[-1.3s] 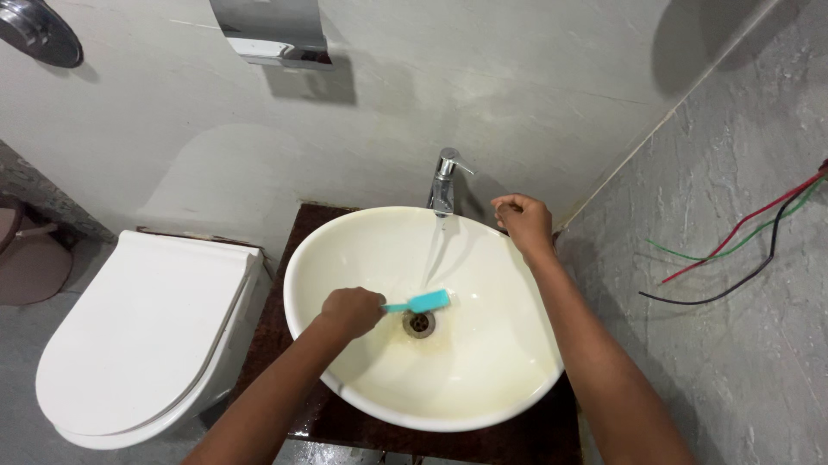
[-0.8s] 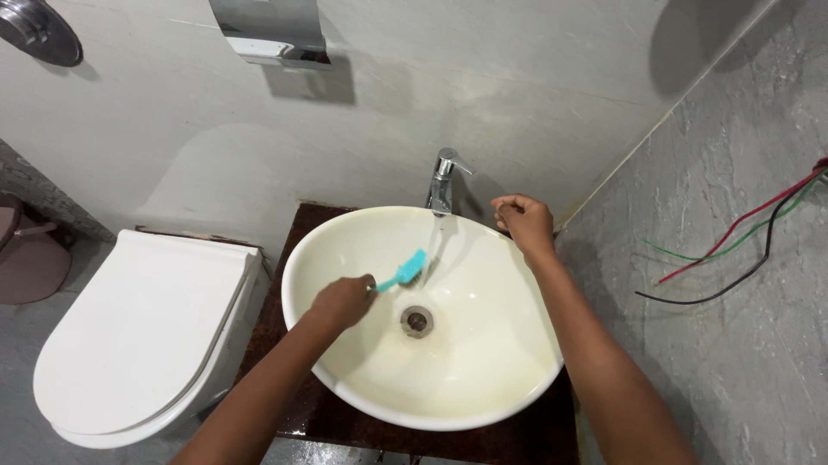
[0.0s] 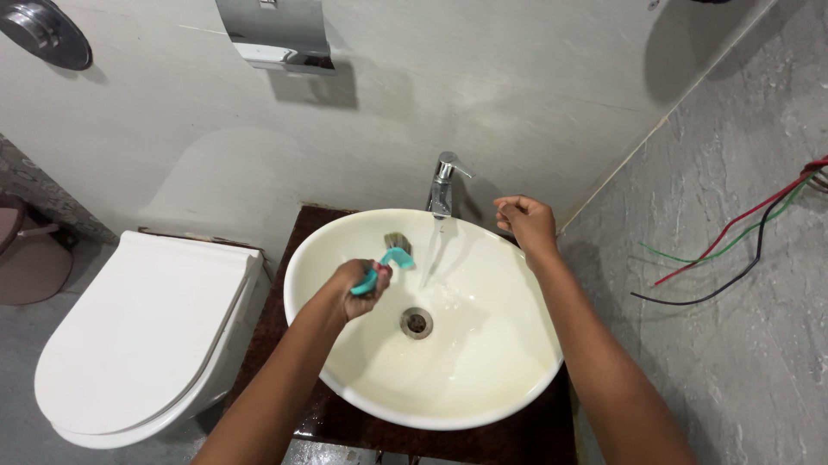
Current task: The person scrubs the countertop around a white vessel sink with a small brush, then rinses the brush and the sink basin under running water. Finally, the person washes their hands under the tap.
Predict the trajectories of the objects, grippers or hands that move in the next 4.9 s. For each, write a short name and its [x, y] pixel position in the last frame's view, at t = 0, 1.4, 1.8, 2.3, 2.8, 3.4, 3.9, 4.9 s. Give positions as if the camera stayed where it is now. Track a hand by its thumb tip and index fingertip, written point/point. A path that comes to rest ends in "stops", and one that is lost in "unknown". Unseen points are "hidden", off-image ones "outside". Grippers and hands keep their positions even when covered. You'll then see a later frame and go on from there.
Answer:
turquoise scrub brush: [384, 262] [368, 292] [366, 293] [359, 294] [355, 291] [369, 286] [380, 290] [395, 298]
left hand: [372, 260]/[386, 268] [360, 310]/[359, 296] [357, 315]/[348, 317] [349, 316]/[342, 319] [346, 313]/[338, 315] [362, 307]/[354, 313] [374, 309]/[365, 314] [387, 319]/[381, 310]
right hand: [504, 204]/[495, 203] [415, 211]/[408, 210] [417, 207]/[408, 206] [436, 215]/[437, 216] [425, 205]/[418, 201] [443, 225]/[444, 224] [503, 210]/[497, 207] [540, 218]/[528, 227]

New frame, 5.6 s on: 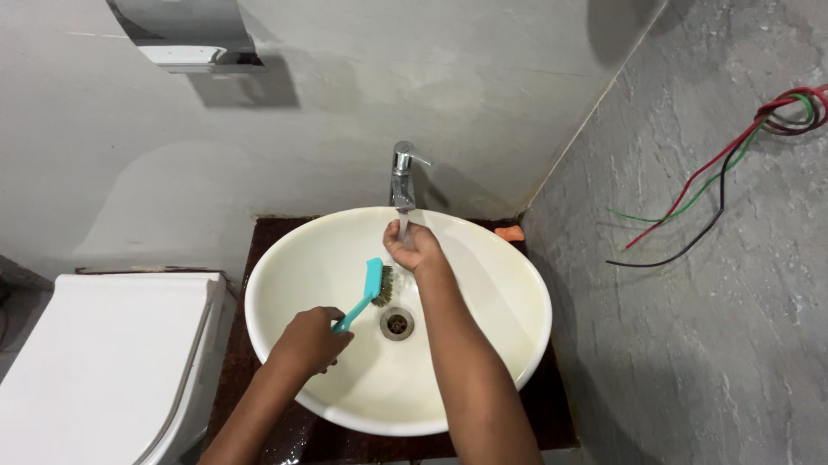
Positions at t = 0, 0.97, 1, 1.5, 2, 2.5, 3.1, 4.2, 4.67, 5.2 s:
turquoise scrub brush: [357, 310] [366, 306] [365, 306] [344, 317] [349, 314] [344, 314] [339, 313] [312, 315] [320, 322] [347, 313]
left hand: [349, 336]/[343, 324] [356, 328]/[351, 309] [355, 328]/[350, 308] [336, 339]/[332, 327] [339, 338]/[337, 336] [337, 338]/[334, 340] [329, 336]/[329, 329] [303, 336]/[310, 329] [310, 344]/[312, 337] [337, 330]/[336, 314]
right hand: [402, 222]/[396, 219] [543, 250]/[533, 248] [536, 249]/[527, 246] [419, 223]/[411, 221] [330, 198]/[317, 198] [428, 223]/[421, 219] [418, 221]/[422, 225] [507, 385]/[498, 379] [466, 251]/[462, 249] [420, 213]/[410, 210]

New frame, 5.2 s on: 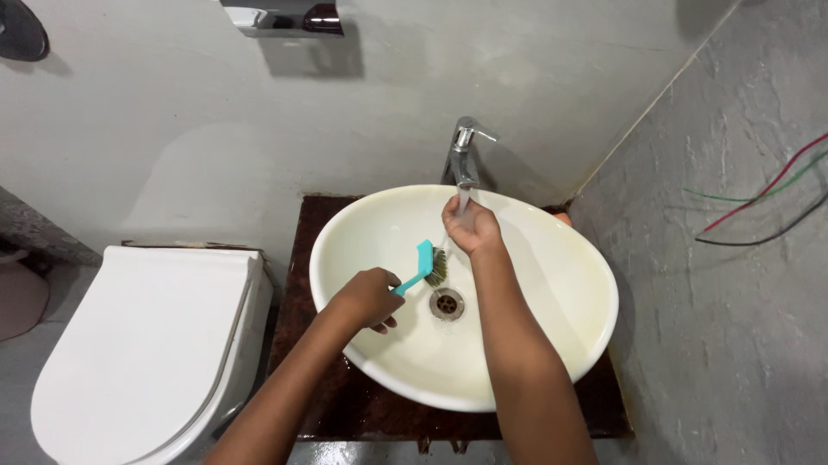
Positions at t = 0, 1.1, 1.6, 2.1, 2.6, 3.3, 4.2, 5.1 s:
turquoise scrub brush: [406, 285] [388, 300] [369, 299] [366, 298] [392, 296] [401, 284] [306, 302] [343, 297]
left hand: [398, 300]/[394, 287] [380, 307]/[382, 298] [360, 307]/[364, 294] [356, 305]/[360, 297] [382, 308]/[387, 295] [395, 296]/[399, 281] [295, 316]/[308, 307] [335, 310]/[348, 297]
right hand: [467, 199]/[458, 195] [580, 336]/[583, 342] [484, 397]/[480, 387] [487, 323]/[471, 314] [479, 206]/[468, 198] [464, 200]/[467, 201] [354, 357]/[349, 349] [475, 243]/[466, 234]

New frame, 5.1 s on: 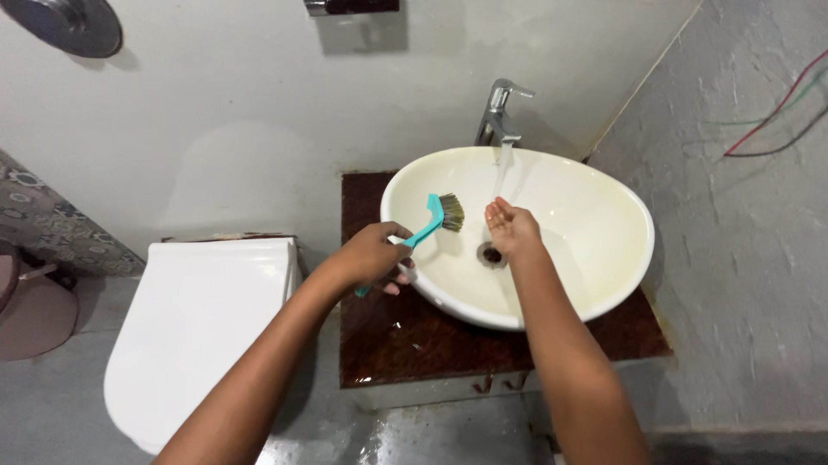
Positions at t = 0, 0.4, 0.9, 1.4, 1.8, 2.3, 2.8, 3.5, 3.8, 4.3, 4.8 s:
turquoise scrub brush: [410, 242] [422, 237] [459, 239] [483, 230] [475, 232] [448, 243] [445, 242] [447, 233] [442, 233] [440, 241] [435, 249]
left hand: [406, 251]/[412, 244] [419, 246]/[421, 239] [456, 245]/[455, 239] [479, 240]/[475, 232] [472, 241]/[467, 235] [448, 251]/[444, 245] [443, 248]/[437, 247] [444, 239]/[442, 235] [438, 241]/[437, 237] [435, 251]/[433, 248] [431, 258]/[427, 260]
right hand: [506, 206]/[496, 200] [497, 176]/[490, 172] [541, 184]/[550, 187] [631, 289]/[633, 289] [684, 250]/[674, 240] [505, 191]/[493, 187] [484, 181]/[479, 177] [663, 292]/[665, 296] [546, 353]/[541, 343] [527, 316]/[505, 305] [492, 226]/[479, 223]

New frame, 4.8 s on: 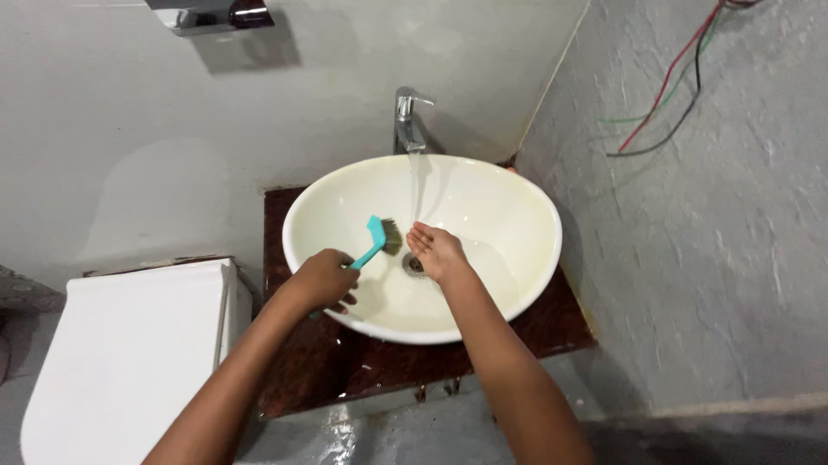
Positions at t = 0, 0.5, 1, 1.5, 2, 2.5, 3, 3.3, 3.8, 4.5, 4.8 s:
turquoise scrub brush: [358, 264] [364, 248] [406, 230] [430, 228] [453, 235] [400, 249] [439, 252] [378, 281] [441, 302] [498, 248] [470, 253]
left hand: [353, 274]/[353, 275] [360, 255]/[359, 260] [403, 236]/[402, 238] [438, 241]/[435, 251] [418, 236]/[398, 227] [361, 224]/[353, 219] [334, 239]/[324, 226] [296, 250]/[295, 226] [297, 247]/[297, 222] [324, 238]/[322, 214] [331, 239]/[327, 214]
right hand: [426, 229]/[414, 226] [407, 180]/[404, 179] [512, 148]/[507, 158] [430, 216]/[435, 234] [452, 233]/[450, 219] [403, 254]/[393, 239] [439, 259]/[440, 228] [373, 285]/[367, 275] [441, 304]/[429, 286] [491, 244]/[483, 238] [471, 254]/[453, 241]

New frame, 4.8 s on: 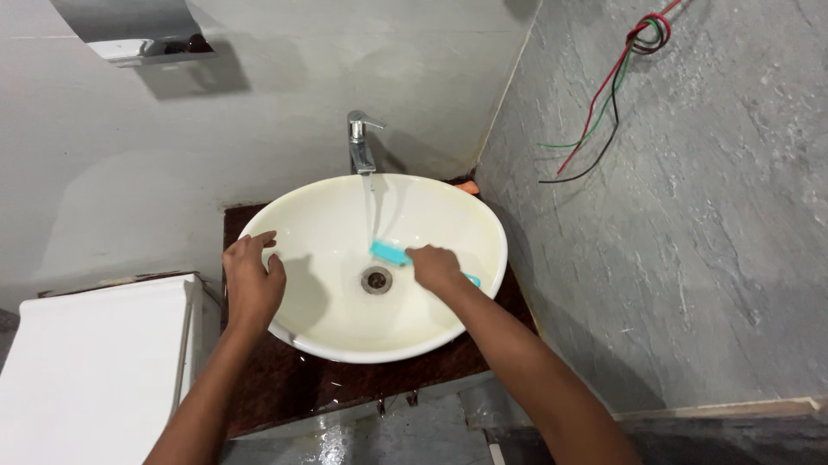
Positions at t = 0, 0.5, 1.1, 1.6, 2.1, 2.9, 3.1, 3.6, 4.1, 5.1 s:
turquoise scrub brush: [423, 265] [441, 241] [441, 240] [399, 250] [390, 234] [460, 239] [467, 256] [457, 279] [471, 232] [444, 293]
left hand: [275, 260]/[271, 235] [296, 246]/[293, 225] [330, 207]/[330, 187] [328, 182]/[328, 162] [315, 184]/[318, 163] [314, 190]/[316, 169] [315, 190]/[317, 169] [315, 196]/[317, 174] [312, 198]/[314, 177] [300, 213]/[301, 195]
right hand: [424, 266]/[407, 254] [441, 240]/[427, 235] [443, 244]/[431, 237] [409, 249]/[388, 240] [400, 241]/[379, 224] [462, 246]/[458, 240] [467, 251]/[466, 249] [453, 282]/[454, 284] [470, 237]/[469, 235] [451, 289]/[455, 295]

